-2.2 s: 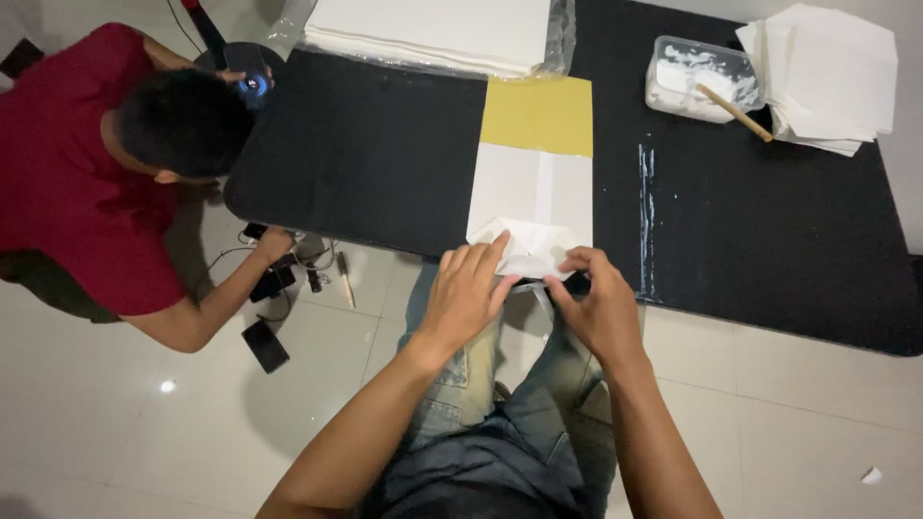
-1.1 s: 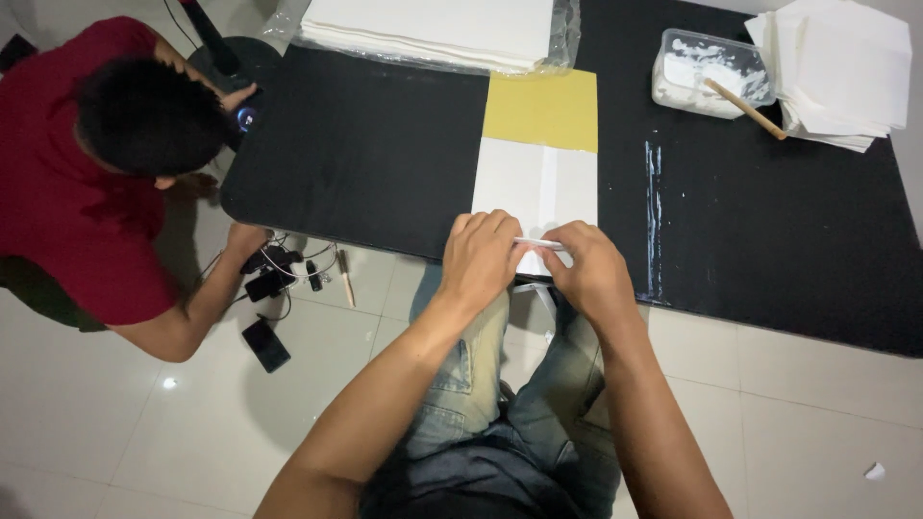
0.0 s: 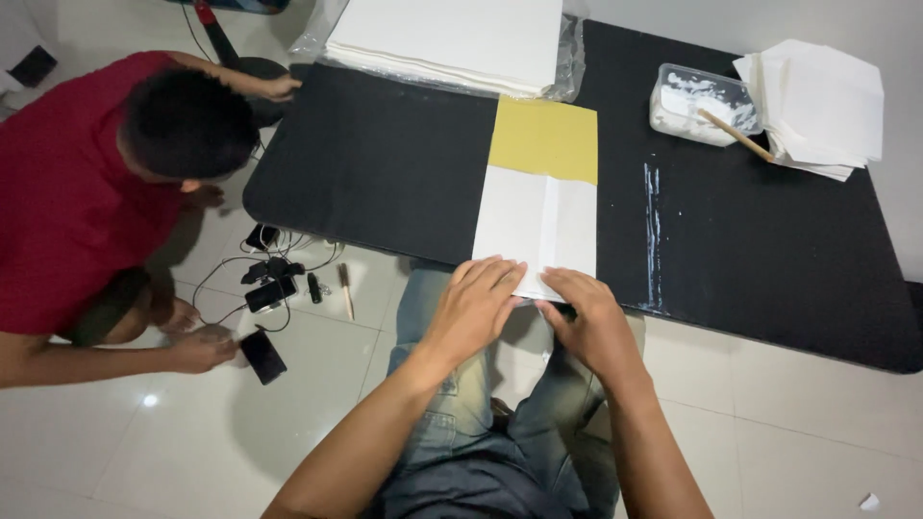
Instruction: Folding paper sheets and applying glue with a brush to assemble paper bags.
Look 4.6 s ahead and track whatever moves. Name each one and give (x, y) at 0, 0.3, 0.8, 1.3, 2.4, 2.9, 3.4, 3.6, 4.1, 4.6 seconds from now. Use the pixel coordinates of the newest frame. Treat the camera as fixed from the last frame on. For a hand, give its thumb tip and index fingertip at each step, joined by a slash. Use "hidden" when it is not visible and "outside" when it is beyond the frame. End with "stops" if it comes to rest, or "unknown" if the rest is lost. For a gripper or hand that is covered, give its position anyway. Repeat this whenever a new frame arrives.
yellow cardboard template: (544, 143) (540, 146) (539, 155) (531, 184) (543, 202) (534, 254) (536, 247) stops
folded white paper bag: (537, 232) (534, 235) (530, 254) (528, 301) (525, 301) (508, 347) (503, 346) (508, 347) (524, 349) (524, 349)
left hand: (519, 300)/(524, 270) (509, 302)/(506, 268) (512, 284)/(516, 303) (511, 354)/(510, 340) (512, 341)/(509, 327) (520, 330)/(518, 313) (516, 337)/(541, 356) (510, 342)/(511, 347) (518, 351)/(522, 356) (518, 363)/(521, 374)
right hand: (540, 306)/(539, 279) (545, 294)/(542, 279) (548, 310)/(541, 300) (535, 160)/(596, 145) (584, 227)/(594, 225) (537, 332)/(548, 314) (522, 305)/(542, 309) (532, 287)/(545, 276) (544, 179)/(570, 160) (553, 161)/(571, 176)

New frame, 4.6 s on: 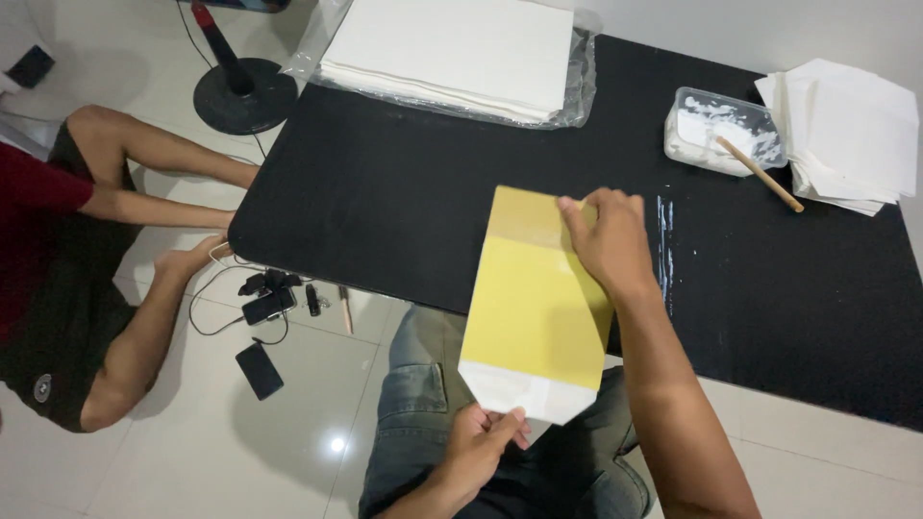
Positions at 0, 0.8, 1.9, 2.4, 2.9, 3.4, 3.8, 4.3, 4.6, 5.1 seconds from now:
yellow cardboard template: (539, 288) (564, 242) (558, 240) (558, 240) (558, 240) (558, 240) (560, 241) (563, 282) (560, 254) (555, 236)
folded white paper bag: (526, 396) (524, 401) (493, 437) (774, 288) (884, 128) (858, 133) stops
left hand: (520, 411)/(523, 423) (483, 452)/(487, 427) (441, 411)/(446, 402) (479, 322)/(486, 309) (457, 289)/(471, 267) (495, 274)/(492, 254) (521, 295)/(501, 240) (524, 272)/(488, 211) (551, 263)/(536, 218) (543, 227)/(533, 187)
right hand: (562, 202)/(581, 216) (591, 151)/(606, 169) (544, 428)/(540, 414) (840, 315)/(853, 320) outside outside (662, 291)/(689, 272) (616, 289)/(690, 260) (570, 267)/(601, 242) (546, 312)/(581, 268)

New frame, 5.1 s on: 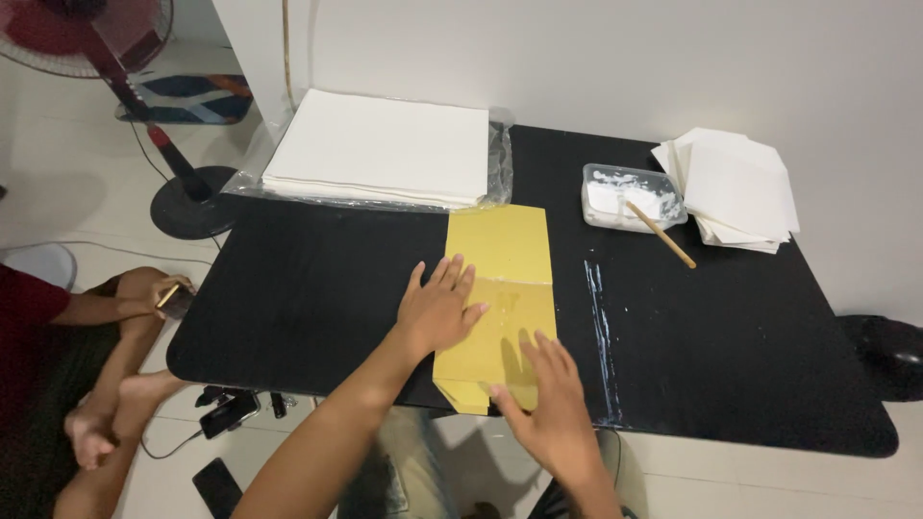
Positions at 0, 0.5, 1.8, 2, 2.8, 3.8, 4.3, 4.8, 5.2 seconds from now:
white paper sheet: (381, 146) (381, 146) (379, 145) (382, 142) (395, 134) (414, 472) (426, 503) outside (457, 510)
left hand: (484, 303)/(471, 266) (461, 235)/(456, 233) (428, 173)/(412, 183) (437, 185)/(419, 185) (397, 97)/(396, 103) (424, 376)/(411, 378) (408, 465)/(413, 379) outside/(430, 499) (419, 467)/(426, 446)
right hand: (493, 387)/(522, 338) (496, 379)/(519, 364) (497, 383)/(521, 369) (496, 383)/(520, 369) (489, 387)/(518, 367) (518, 454)/(491, 430) (524, 467)/(520, 455) (532, 489)/(517, 482) (523, 490)/(513, 490)

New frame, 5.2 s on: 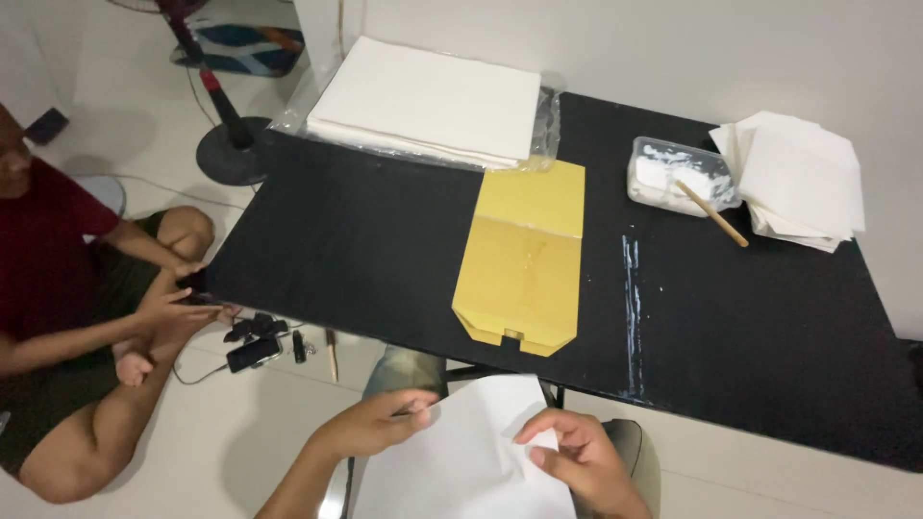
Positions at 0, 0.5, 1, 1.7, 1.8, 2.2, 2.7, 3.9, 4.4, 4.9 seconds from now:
yellow cardboard template: (524, 259) (524, 259) (525, 231) (509, 252) (509, 254) (510, 254) (511, 255) (498, 256) (502, 247) (503, 247)
white paper sheet: (461, 457) (426, 445) (441, 414) (445, 345) (451, 350) (452, 345) (439, 329) (474, 316) (482, 302) (483, 298)
left hand: (429, 412)/(437, 397) (393, 380)/(378, 393) (451, 306)/(440, 317) (444, 236)/(419, 242) (445, 240)/(425, 250) (387, 258)/(379, 233) (368, 226)/(370, 211) (434, 281)/(442, 239) stops
right hand: (529, 446)/(519, 446) (546, 371)/(555, 349) (570, 277)/(571, 271) (530, 315)/(526, 310) (528, 316)/(524, 310) (531, 315)/(525, 312) (531, 321)/(526, 317) (522, 320)/(517, 307) (526, 317)/(523, 304) (529, 318)/(528, 311)

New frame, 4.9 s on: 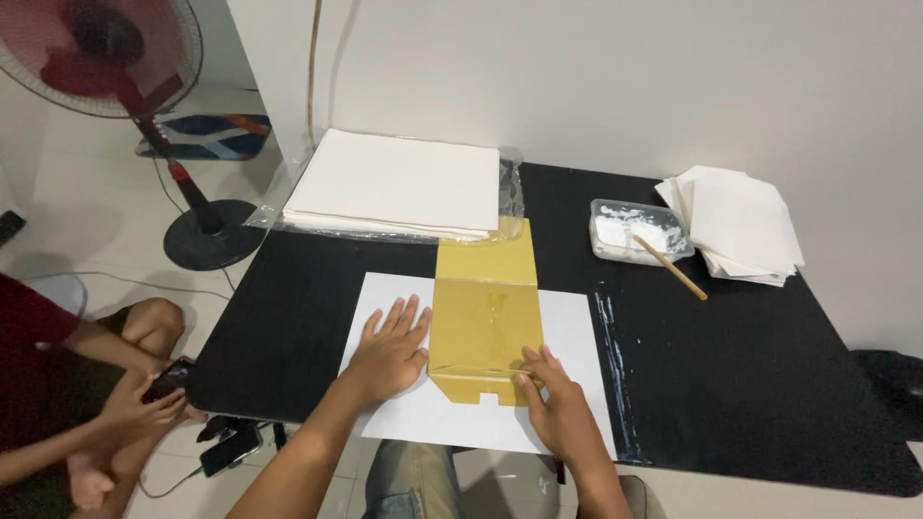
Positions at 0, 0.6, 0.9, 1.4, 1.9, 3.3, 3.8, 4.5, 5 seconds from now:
yellow cardboard template: (486, 313) (495, 309) (500, 307) (500, 308) (497, 312) (501, 302) (500, 297) (517, 304) (517, 304)
left hand: (426, 348)/(429, 309) (431, 340)/(434, 302) (433, 341)/(437, 304) (436, 343)/(437, 304) (452, 357)/(437, 303) (453, 352)/(439, 302) (451, 349)/(441, 302) (421, 325)/(395, 285) (416, 345)/(366, 308)
right hand: (521, 383)/(518, 375) (526, 378)/(521, 377) (531, 377)/(524, 375) (527, 380)/(522, 379) (522, 399)/(522, 380) (522, 388)/(527, 356) (516, 394)/(515, 364) (509, 400)/(513, 371) (510, 399)/(514, 369)

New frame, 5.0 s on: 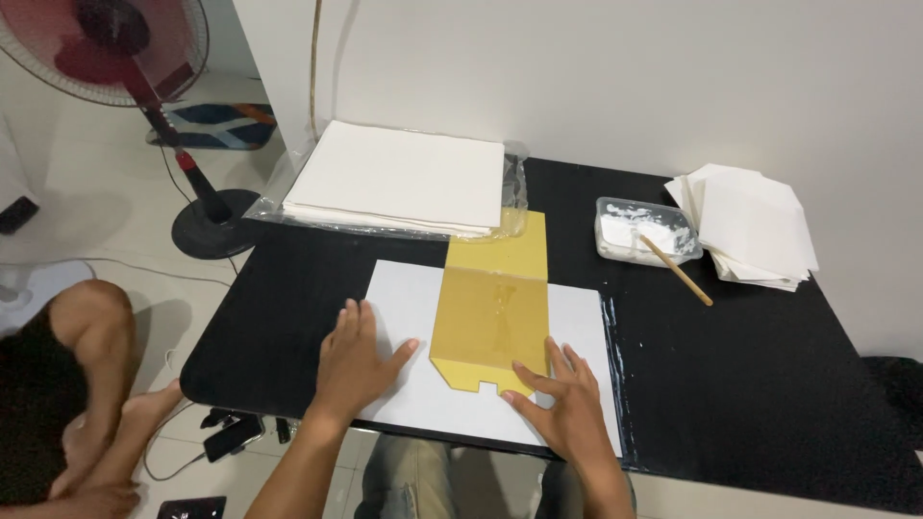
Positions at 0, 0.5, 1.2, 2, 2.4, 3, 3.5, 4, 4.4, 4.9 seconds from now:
white paper sheet: (479, 358) (487, 357) (489, 356) (500, 359) (500, 359) (507, 359) (510, 357) stops
left hand: (414, 342)/(365, 303) (422, 345)/(373, 301) (457, 302)/(429, 283) (465, 314)/(444, 282) (479, 315)/(454, 279) (481, 311)/(458, 277) (501, 329)/(481, 291) (522, 349)/(486, 305) (527, 372)/(490, 303) (524, 379)/(489, 312)
right hand: (507, 399)/(512, 368) (506, 399)/(513, 367) (505, 393)/(513, 362) (507, 394)/(509, 368) (505, 400)/(509, 374) (506, 400)/(516, 357) (510, 392)/(524, 356) (531, 448)/(561, 410) (537, 449)/(584, 415) (522, 435)/(579, 389)

